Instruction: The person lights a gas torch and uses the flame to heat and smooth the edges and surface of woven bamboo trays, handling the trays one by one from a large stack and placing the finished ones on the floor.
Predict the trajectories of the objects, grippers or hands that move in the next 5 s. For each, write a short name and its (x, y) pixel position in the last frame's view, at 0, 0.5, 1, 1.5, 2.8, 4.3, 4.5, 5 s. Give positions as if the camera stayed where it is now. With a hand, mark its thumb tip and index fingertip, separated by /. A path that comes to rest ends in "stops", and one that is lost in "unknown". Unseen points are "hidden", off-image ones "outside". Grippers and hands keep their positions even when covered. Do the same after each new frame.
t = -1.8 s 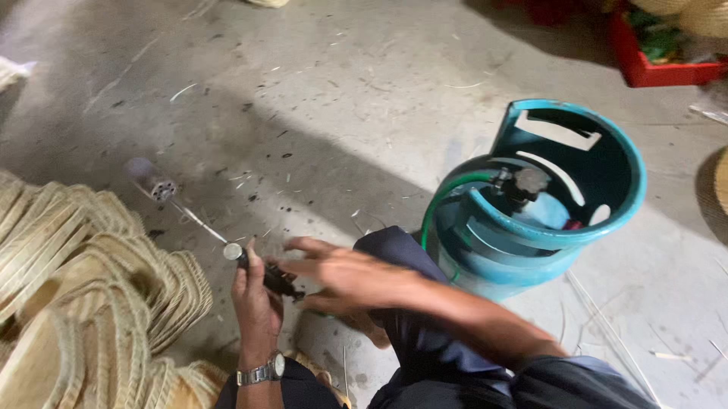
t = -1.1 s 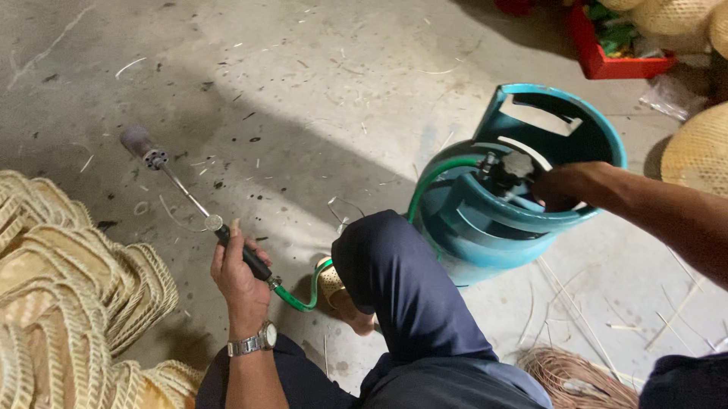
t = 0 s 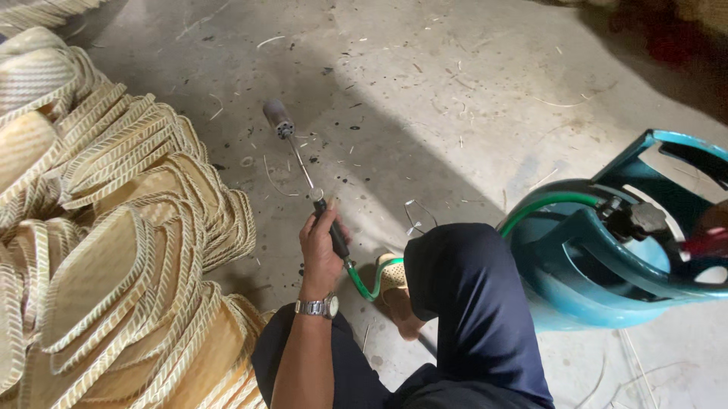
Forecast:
gas torch with green hose: (311, 185) (300, 213) (297, 250) (307, 244) (319, 258) (389, 220) (389, 228) (382, 218)
red lighter: (703, 244) (387, 202) (357, 267) (312, 275) (327, 295) (298, 244) (298, 233) (364, 247)
left hand: (330, 206)/(332, 212) (334, 241)/(345, 233) (332, 264)/(336, 267) (353, 274)/(348, 267) (367, 290)/(358, 285) (308, 246)/(312, 244) (310, 232)/(314, 236) (372, 244)/(383, 239)
right hand: (622, 255)/(628, 250) (395, 212)/(399, 202) (370, 274)/(356, 260) (315, 269)/(340, 256) (333, 271)/(353, 279) (404, 260)/(401, 272) (404, 272)/(400, 277) (394, 272)/(390, 258)

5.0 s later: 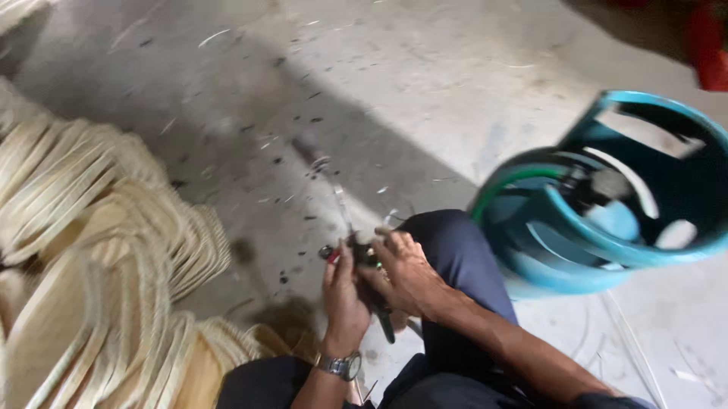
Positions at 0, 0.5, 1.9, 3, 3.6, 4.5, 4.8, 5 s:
gas torch with green hose: (347, 222) (339, 215) (342, 216) (397, 199) (399, 201) (397, 223) stops
red lighter: (331, 256) (332, 253) (336, 249) (313, 189) (312, 178) (321, 179) stops
left hand: (341, 250)/(353, 241) (341, 245)/(352, 241) (343, 241)/(351, 233) (323, 189)/(320, 191) (301, 172)/(321, 171) (306, 162)/(319, 187) (304, 160)/(323, 183) (312, 156)/(326, 186)
right hand: (366, 276)/(359, 262) (595, 180)/(598, 161) (388, 249)/(385, 225) (408, 252)/(411, 260) (414, 258)/(414, 260) (410, 268)/(412, 275) stops

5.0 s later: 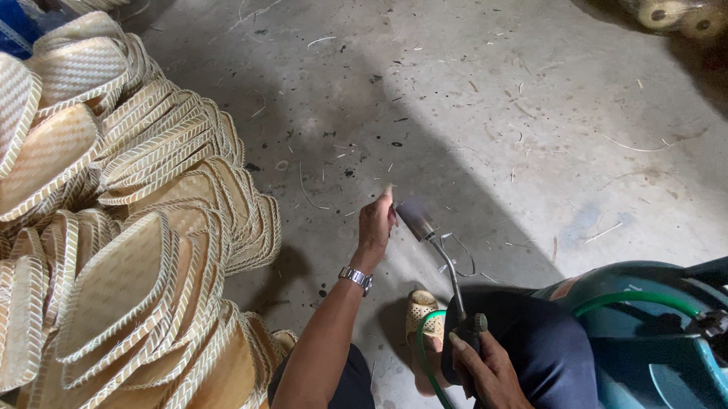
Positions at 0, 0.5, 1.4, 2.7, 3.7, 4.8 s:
gas torch with green hose: (455, 284) (464, 280) (457, 254) (478, 264) (466, 271) (432, 275)
red lighter: (391, 211) (386, 215) outside hidden hidden hidden
woven bamboo tray: (115, 284) (115, 284) (115, 284) (115, 284) (119, 287) (253, 175)
left hand: (386, 186)/(389, 220) (369, 198)/(389, 219) outside outside (44, 350)/(21, 363) (222, 259)/(207, 250)
right hand: (457, 340)/(455, 346) (462, 332)/(456, 333) (444, 306)/(449, 297) (463, 328)/(470, 325) (459, 335)/(464, 330) (451, 334)/(448, 341)

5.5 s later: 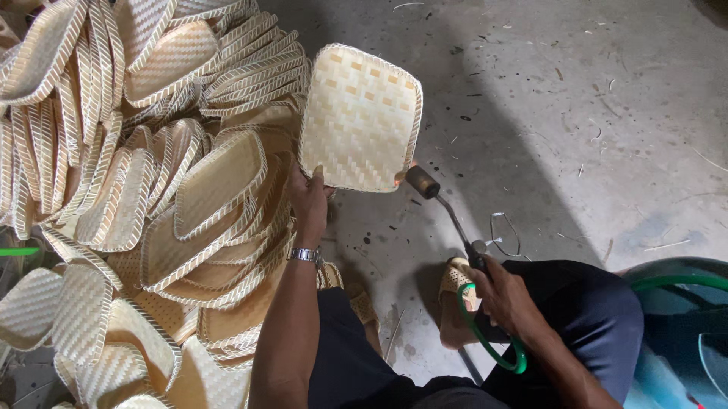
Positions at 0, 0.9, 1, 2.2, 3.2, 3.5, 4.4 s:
gas torch with green hose: (457, 227) (472, 214) (483, 202) (491, 199) (482, 196) (480, 197) (470, 147)
woven bamboo tray: (361, 118) (372, 141) (372, 142) (389, 179) (396, 194) (406, 174) (404, 219)
left hand: (320, 169)/(300, 155) (319, 172)/(312, 159) (318, 169)/(314, 156) (340, 175)/(333, 161) (353, 181)/(348, 165) (355, 181)/(353, 171) (372, 178)/(374, 174)
right hand: (472, 273)/(473, 263) (493, 249)/(495, 255) (499, 242)/(502, 252) (508, 235)/(509, 257) (497, 231)/(493, 249) (495, 241)/(493, 262) (467, 211)/(493, 182)

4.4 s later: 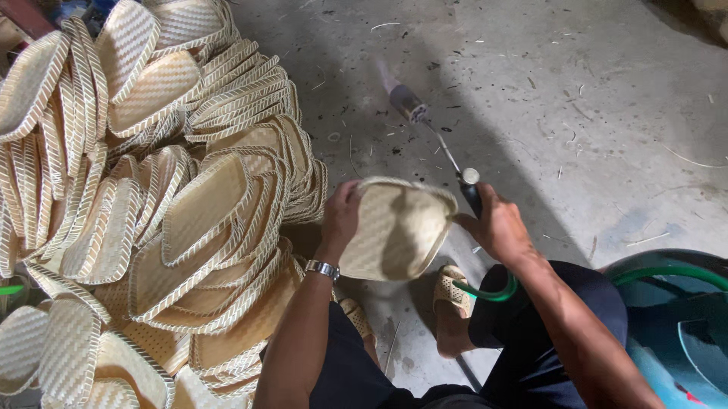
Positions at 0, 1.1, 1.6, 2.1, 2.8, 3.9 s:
gas torch with green hose: (450, 157) (527, 139) (450, 202) (446, 175) (464, 171) (472, 206)
woven bamboo tray: (392, 229) (419, 174) (395, 155) (396, 163) (388, 167) (359, 151)
left hand: (359, 192)/(361, 188) (353, 199)/(355, 194) (349, 191)/(343, 183) (347, 193)/(344, 187) (340, 192)/(335, 183) (311, 190)/(310, 182)
right hand: (452, 218)/(475, 189) (515, 170)/(513, 186) (462, 247)/(467, 251) (463, 221)/(465, 221) (480, 218)/(484, 234) (491, 241)/(493, 256)

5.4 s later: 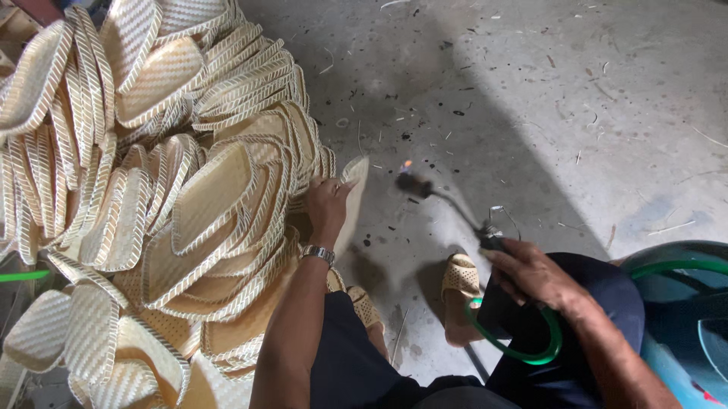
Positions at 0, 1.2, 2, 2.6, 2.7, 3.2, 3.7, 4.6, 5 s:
gas torch with green hose: (466, 216) (470, 215) (451, 237) (427, 212) (431, 209) (432, 215) (437, 222) (525, 155) (573, 148)
woven bamboo tray: (350, 204) (353, 178) (338, 148) (368, 190) (369, 194) (350, 214) (356, 209) (408, 195) (592, 96)
left hand: (353, 183)/(341, 184) (289, 179)/(289, 166) (294, 178)/(287, 163) (326, 180)/(327, 168) (326, 180)/(332, 168) (296, 175)/(331, 177) (291, 179)/(335, 182) (393, 214)/(394, 204) (486, 215)/(485, 184)
right hand: (487, 251)/(487, 266) (499, 254)/(506, 279) (483, 272)/(480, 283) (459, 242)/(457, 254) (462, 244)/(462, 257) (471, 247)/(466, 259) (472, 257)/(469, 264) (520, 199)/(516, 212) (561, 200)/(554, 210)

